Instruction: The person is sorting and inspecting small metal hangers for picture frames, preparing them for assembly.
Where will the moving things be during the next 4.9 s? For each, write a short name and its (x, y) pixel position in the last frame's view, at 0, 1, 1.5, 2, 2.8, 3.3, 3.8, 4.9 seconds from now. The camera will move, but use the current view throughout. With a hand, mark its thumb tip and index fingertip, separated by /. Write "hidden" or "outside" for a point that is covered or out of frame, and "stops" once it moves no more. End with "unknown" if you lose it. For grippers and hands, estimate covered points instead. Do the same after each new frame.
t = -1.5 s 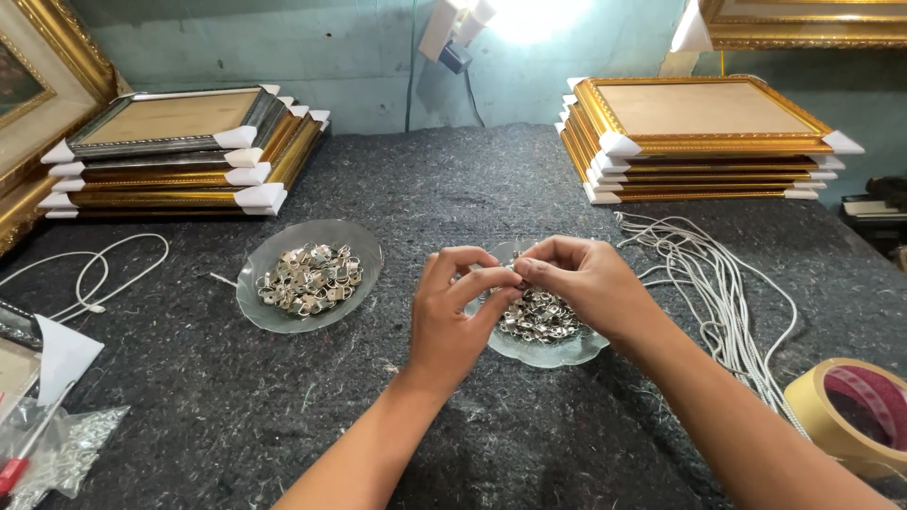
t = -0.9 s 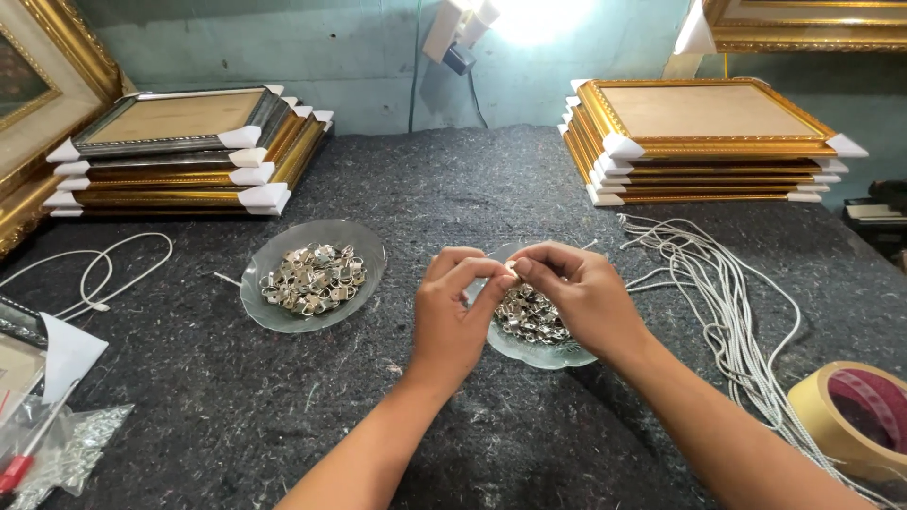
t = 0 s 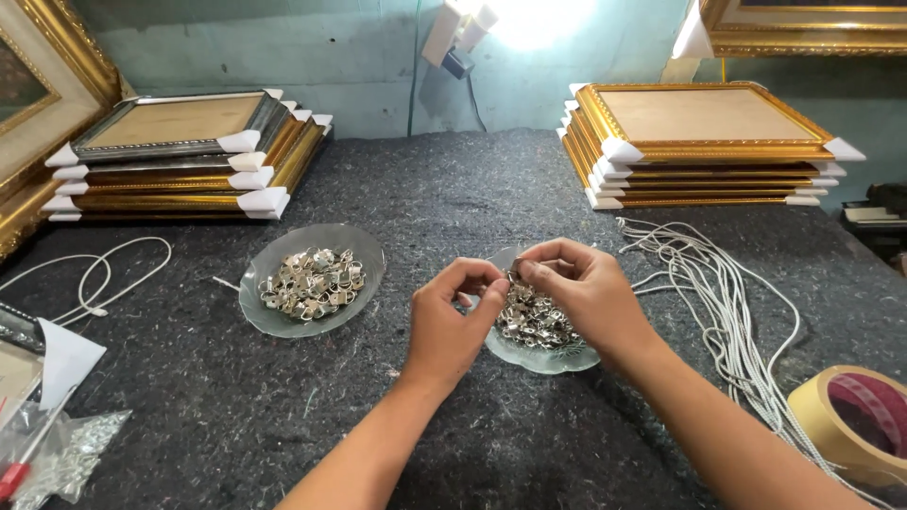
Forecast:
left hand: (507, 283)/(502, 283) (505, 286)/(507, 289) (494, 277)/(495, 294) (494, 281)/(496, 295) (500, 287)/(497, 306) stops
right hand: (517, 269)/(516, 258) (526, 266)/(510, 282) (519, 273)/(508, 292) (517, 285)/(514, 288) (520, 292)/(532, 301) (517, 287)/(498, 280) (512, 289)/(508, 297) (517, 307)/(508, 266)

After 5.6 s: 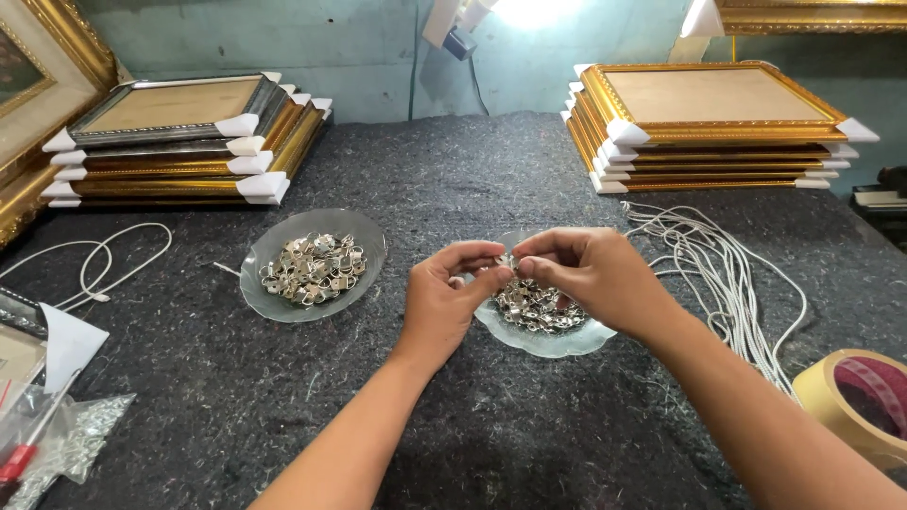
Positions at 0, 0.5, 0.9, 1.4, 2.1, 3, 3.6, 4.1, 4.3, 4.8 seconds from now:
left hand: (516, 271)/(503, 250) (513, 271)/(489, 233) (518, 269)/(494, 249) (528, 284)/(507, 256) (517, 274)/(505, 260) (511, 274)/(503, 264) (506, 269)/(508, 258) (498, 265)/(495, 259) (501, 267)/(496, 261) (507, 271)/(502, 264)
right hand: (521, 269)/(518, 259) (519, 272)/(514, 259) (517, 280)/(513, 269) (515, 270)/(520, 264) (531, 252)/(529, 240) (522, 261)/(521, 251) (525, 253)/(531, 245) (535, 247)/(535, 248) (534, 243)/(536, 247) (518, 268)/(510, 263)

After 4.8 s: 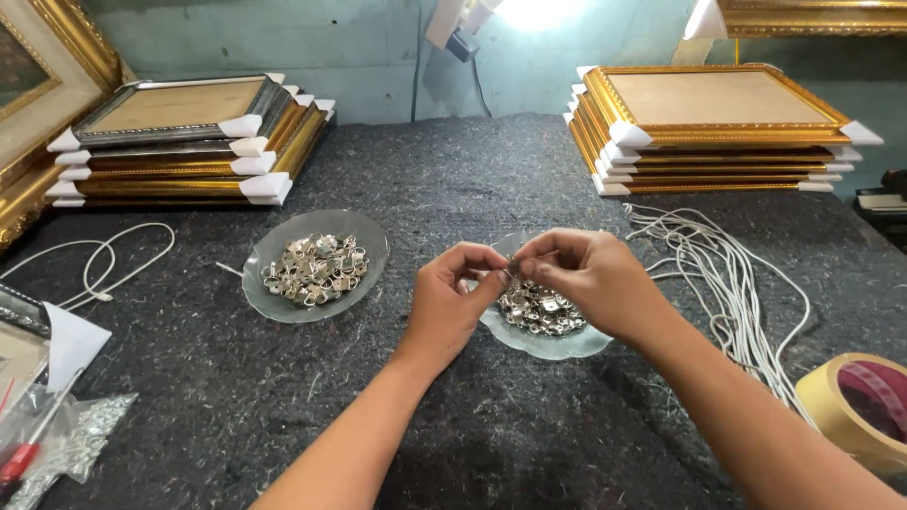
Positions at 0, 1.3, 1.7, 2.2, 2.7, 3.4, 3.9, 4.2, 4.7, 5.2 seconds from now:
small silver metal frame hanger: (512, 268) (509, 276) (510, 275) (508, 270) (511, 271) (514, 269) (508, 267) (508, 265) (499, 254) (500, 256)
left hand: (509, 273)/(505, 265) (506, 277)/(505, 264) (502, 275)/(506, 263) (502, 277)/(505, 267) (507, 277)/(509, 269) (515, 275)/(510, 265) (509, 265)/(507, 261) (510, 263)/(507, 259) (494, 255)/(494, 247) (495, 256)/(493, 251)
right hand: (521, 270)/(512, 264) (498, 316)/(510, 272) (501, 297)/(509, 277) (513, 281)/(513, 279) (517, 288)/(506, 284) (519, 272)/(520, 279) (513, 262)/(500, 274) (516, 256)/(501, 266) (611, 216)/(585, 235) (615, 212)/(578, 236)

